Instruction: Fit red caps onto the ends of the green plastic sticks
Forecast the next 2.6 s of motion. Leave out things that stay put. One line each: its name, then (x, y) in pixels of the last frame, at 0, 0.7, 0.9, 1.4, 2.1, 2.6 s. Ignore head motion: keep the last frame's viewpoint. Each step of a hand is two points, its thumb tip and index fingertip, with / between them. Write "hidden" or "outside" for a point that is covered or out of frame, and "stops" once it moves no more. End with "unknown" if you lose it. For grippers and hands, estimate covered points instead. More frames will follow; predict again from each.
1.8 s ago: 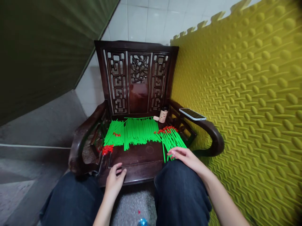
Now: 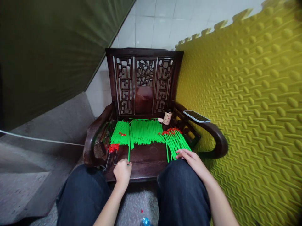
green plastic stick: (129, 149) (152, 165) (174, 184) (162, 204) (191, 189) (194, 172)
small red cap: hidden hidden hidden hidden (129, 156) (144, 183)
left hand: (130, 162)/(130, 164) (139, 186)/(140, 181) (145, 188)/(147, 190) (121, 151)/(118, 147) (126, 154)/(128, 153) (144, 181)/(143, 175)
right hand: (179, 149)/(176, 153) (164, 178)/(162, 172) (149, 183)/(145, 181) (150, 190)/(145, 191) (155, 184)/(153, 179) (165, 178)/(166, 176)

